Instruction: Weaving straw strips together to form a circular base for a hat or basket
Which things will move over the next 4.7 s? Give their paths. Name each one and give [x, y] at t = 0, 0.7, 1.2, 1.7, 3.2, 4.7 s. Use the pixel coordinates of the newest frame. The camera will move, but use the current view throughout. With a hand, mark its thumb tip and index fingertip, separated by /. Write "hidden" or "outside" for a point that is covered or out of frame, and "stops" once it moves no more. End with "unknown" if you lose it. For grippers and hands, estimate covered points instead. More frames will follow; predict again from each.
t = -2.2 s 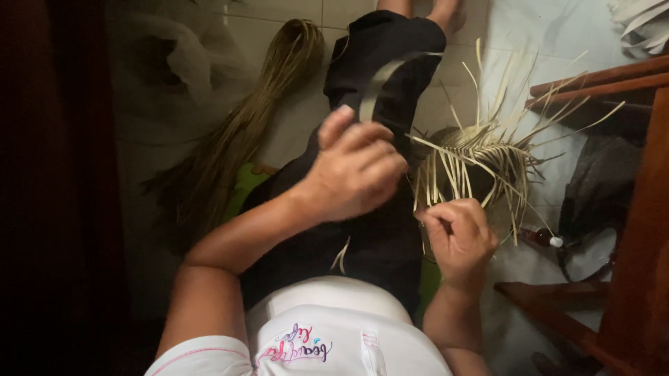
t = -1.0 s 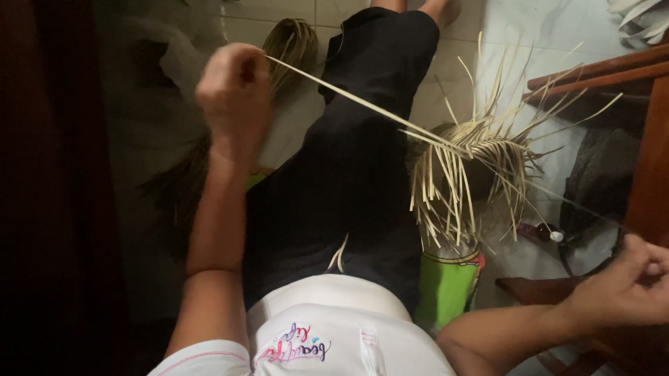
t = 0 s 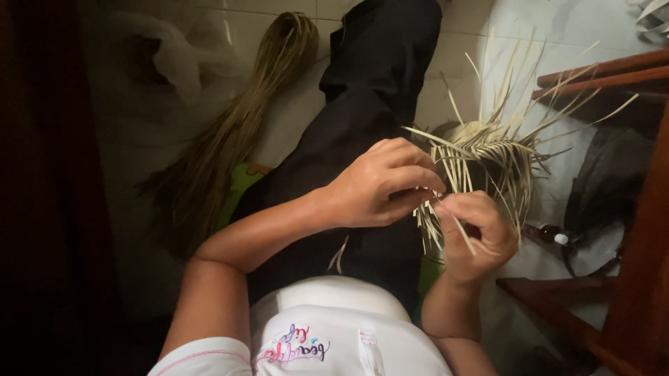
long single straw strip: [443, 198] [449, 151] [456, 159] [513, 223] [479, 171] hidden
left hand: [431, 195]/[434, 189] [354, 103]/[361, 101] [244, 44]/[244, 46] [396, 159]/[400, 158] [429, 184]/[435, 177] [425, 169]/[429, 163]
right hand: [435, 201]/[447, 203] [597, 265]/[594, 254] unknown

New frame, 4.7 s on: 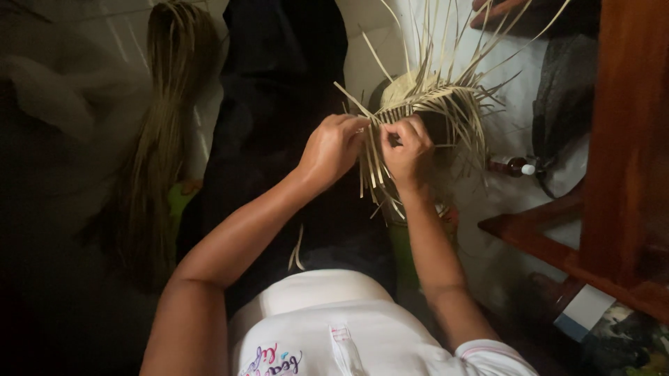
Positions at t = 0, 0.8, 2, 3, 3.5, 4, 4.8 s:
left hand: [362, 135]/[364, 127] [369, 108]/[373, 106] [366, 112]/[365, 109] [371, 108]/[376, 106] [377, 111]/[380, 106] [378, 110]/[383, 108] [384, 110]/[387, 105]
right hand: [386, 126]/[389, 131] [431, 109]/[436, 116] [376, 90]/[383, 96] [375, 102]/[377, 102] [394, 77]/[395, 82] [388, 92]/[389, 97] [398, 95]/[396, 99]

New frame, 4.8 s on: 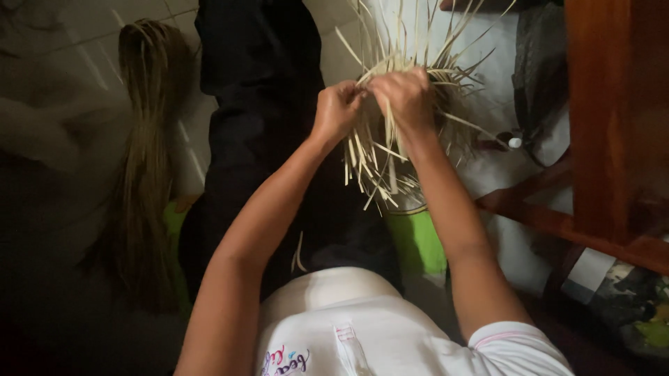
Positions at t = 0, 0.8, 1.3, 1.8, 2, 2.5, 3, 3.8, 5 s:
left hand: [361, 98]/[364, 92] [364, 99]/[368, 93] [365, 101]/[370, 97] [378, 92]/[376, 91] [374, 87]/[370, 84] [375, 94]/[372, 95] [374, 96]/[372, 94] [372, 85]/[361, 107] [304, 95]/[304, 93]
right hand: [373, 80]/[372, 85] [377, 78]/[380, 79] [383, 67]/[381, 78] [387, 103]/[388, 104] [386, 111]/[391, 119] [416, 150]/[414, 148] [427, 167]/[418, 170] [416, 92]/[411, 86] [367, 108]/[369, 107]

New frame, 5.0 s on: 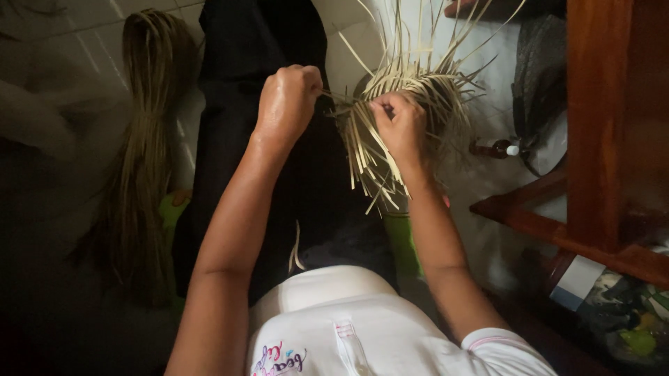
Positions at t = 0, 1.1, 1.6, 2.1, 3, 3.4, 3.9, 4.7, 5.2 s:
partly woven straw hat: [406, 117] [409, 112] [408, 117] [406, 111] [403, 108] [410, 156] [417, 167] [422, 104] [413, 100]
left hand: [314, 91]/[313, 89] [343, 120]/[349, 114] [357, 102]/[357, 99] [354, 107]/[358, 99] [337, 99]/[339, 93] [353, 138]/[347, 142] [366, 157]/[356, 158] [364, 84]/[357, 77] [361, 83]/[362, 77]
right hand: [375, 106]/[377, 105] [363, 107]/[364, 103] [365, 104]/[369, 100] [366, 105]/[369, 101] [371, 99]/[371, 101] [372, 142]/[376, 141] [378, 160]/[380, 158] [383, 81]/[387, 80] [382, 83]/[388, 83]

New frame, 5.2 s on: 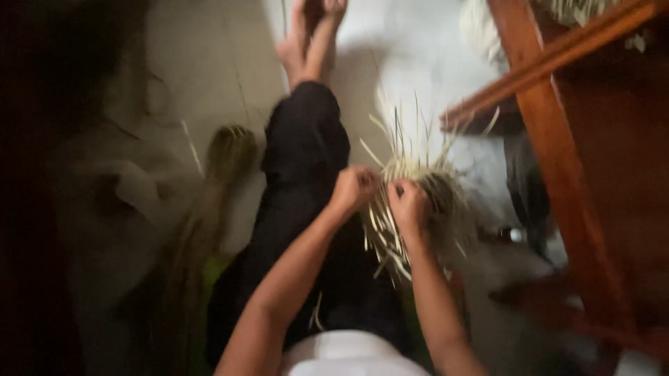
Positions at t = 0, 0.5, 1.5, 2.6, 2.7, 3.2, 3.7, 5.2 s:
partly woven straw hat: [414, 201] [409, 181] [408, 195] [402, 197] stops
left hand: [373, 185]/[375, 180] [360, 172]/[359, 162] [370, 189]/[370, 182] [363, 187]/[365, 187] stops
right hand: [390, 186]/[394, 186] [386, 173]/[390, 171] [390, 185]/[394, 185] [407, 184]/[408, 183] [386, 190]/[389, 187] [365, 183]/[369, 182] [366, 174]/[368, 174] [364, 176]/[368, 174]

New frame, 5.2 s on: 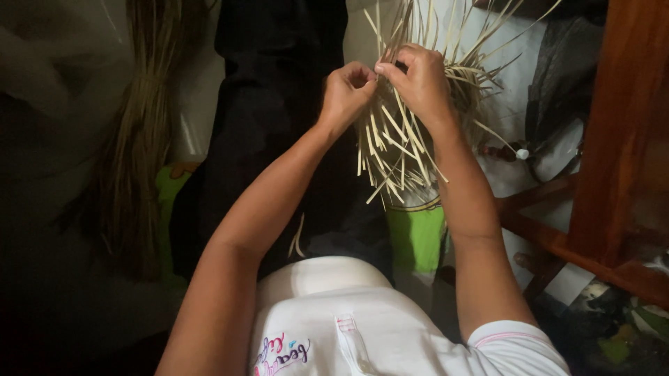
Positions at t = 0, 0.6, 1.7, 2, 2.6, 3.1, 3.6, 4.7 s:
partly woven straw hat: [420, 100] [426, 104] [432, 105] [433, 106] [431, 108] [438, 110] [437, 105] [433, 111]
left hand: [371, 83]/[372, 86] [376, 80]/[379, 81] [382, 87]/[385, 85] [385, 87]/[385, 87] [395, 84]/[394, 80] [400, 76]/[392, 79] [391, 84]/[387, 85] [392, 90]/[385, 90]
right hand: [378, 69]/[385, 67] [385, 83]/[382, 87] [397, 75]/[398, 76] [403, 75]/[396, 81] [409, 89]/[412, 87] [407, 105]/[410, 110] [433, 156]/[431, 151] [504, 108]/[503, 114]

